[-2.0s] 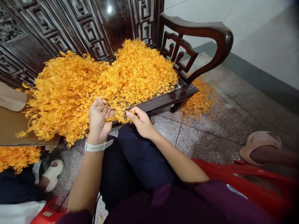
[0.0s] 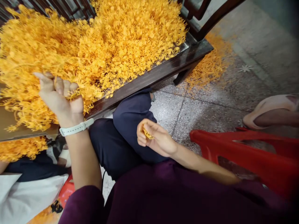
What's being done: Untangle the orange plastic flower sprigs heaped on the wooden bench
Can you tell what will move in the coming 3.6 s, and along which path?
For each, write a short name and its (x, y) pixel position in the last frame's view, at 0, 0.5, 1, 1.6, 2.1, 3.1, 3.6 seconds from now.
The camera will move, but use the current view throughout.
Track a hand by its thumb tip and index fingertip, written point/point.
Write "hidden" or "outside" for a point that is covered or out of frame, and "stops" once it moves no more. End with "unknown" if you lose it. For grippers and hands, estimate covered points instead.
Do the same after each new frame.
orange plastic flower sprig: (63, 80) (66, 81) (47, 52) hidden (127, 66) (124, 94) (120, 82)
small orange plastic floret: (148, 133) (147, 121) hidden hidden hidden hidden hidden
left hand: (38, 72)/(51, 73) (50, 71)/(65, 75) (60, 67)/(65, 75) unknown
right hand: (145, 125)/(143, 131) (155, 108)/(142, 107) (87, 61)/(100, 84) unknown

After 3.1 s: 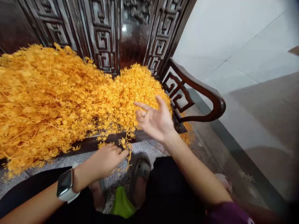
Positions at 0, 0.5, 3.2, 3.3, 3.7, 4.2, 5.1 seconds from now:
orange plastic flower sprig: (122, 149) (128, 144) (76, 184) (75, 194) (117, 217) (111, 161) (116, 154)
left hand: (113, 161)/(124, 158) (120, 153)/(126, 157) (76, 183)/(70, 186) (78, 187)/(75, 190) (113, 204)/(101, 205) (112, 145)/(107, 148) (112, 131)/(109, 134)
right hand: (142, 116)/(134, 128) (137, 118)/(135, 119) unknown

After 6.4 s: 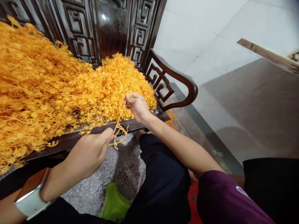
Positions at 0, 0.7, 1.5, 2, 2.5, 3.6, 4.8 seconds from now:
orange plastic flower sprig: (119, 128) (115, 182) (87, 133) (94, 154) (77, 136) (87, 135) (43, 114)
left hand: (109, 140)/(108, 146) (106, 178)/(114, 178) (82, 104)/(83, 103) (93, 121)/(91, 124) (70, 114)/(65, 116) (84, 117)/(81, 117) (38, 92)/(29, 95)
right hand: (125, 93)/(128, 99) (108, 125)/(117, 124) (100, 127)/(104, 131) (129, 97)/(132, 103) (146, 93)/(139, 104) (108, 119)/(109, 120) (152, 179)/(138, 159)

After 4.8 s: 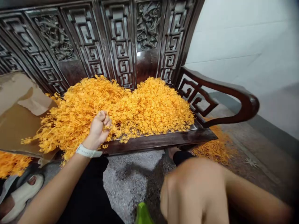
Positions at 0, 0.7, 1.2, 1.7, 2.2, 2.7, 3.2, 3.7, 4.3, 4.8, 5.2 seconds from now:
orange plastic flower sprig: (107, 124) (135, 131) (133, 137) (116, 133) (122, 133) (136, 135) (125, 131) (129, 136) (124, 138) (115, 136) (119, 134)
left hand: (107, 112)/(104, 114) (131, 124)/(131, 122) (131, 126)/(127, 121) (120, 120)/(117, 115) (122, 122)/(120, 120) (139, 130)/(136, 128) (128, 126)/(124, 125) (128, 128)/(126, 127) (123, 128)/(119, 126) (119, 131)/(114, 127) (124, 127)/(120, 127)
right hand: (185, 177)/(173, 166) (140, 133)/(141, 129) (139, 136)/(141, 135) (151, 218)/outside (166, 109)/(168, 108) (141, 143)/(145, 146) outside (136, 142)/(134, 141) (136, 149)/(133, 154) outside (154, 111)/(148, 113)

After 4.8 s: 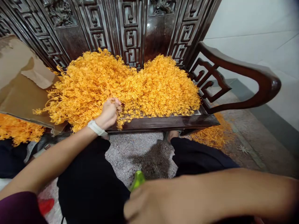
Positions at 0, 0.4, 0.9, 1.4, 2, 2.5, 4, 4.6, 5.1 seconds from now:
orange plastic flower sprig: (119, 113) (124, 111) (132, 120) (108, 95) (125, 109) (118, 110) (132, 109) (144, 102) (142, 102)
left hand: (123, 108)/(119, 104) (128, 104)/(124, 105) (134, 105)/(131, 102) (116, 95)/(110, 90) (126, 101)/(122, 94) (120, 100)/(113, 91) (130, 102)/(128, 107) (132, 111)/(129, 113) (131, 110)/(118, 117)
right hand: outside (161, 86)/(155, 89) (139, 132)/(141, 134) (163, 221)/(173, 216) (140, 123)/(141, 125) (130, 156)/(142, 167) (151, 102)/(154, 112) (174, 84)/(174, 95) (169, 89)/(170, 98)

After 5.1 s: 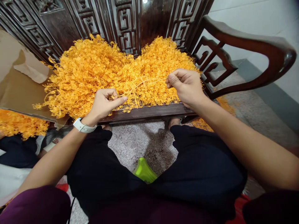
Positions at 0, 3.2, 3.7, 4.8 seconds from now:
left hand: (127, 98)/(115, 105) (129, 95)/(129, 88) (125, 89)/(128, 84) (153, 89)/(161, 87)
right hand: (166, 72)/(167, 82) (192, 106)/(195, 102) (112, 92)/(108, 84) (103, 112)/(105, 93)

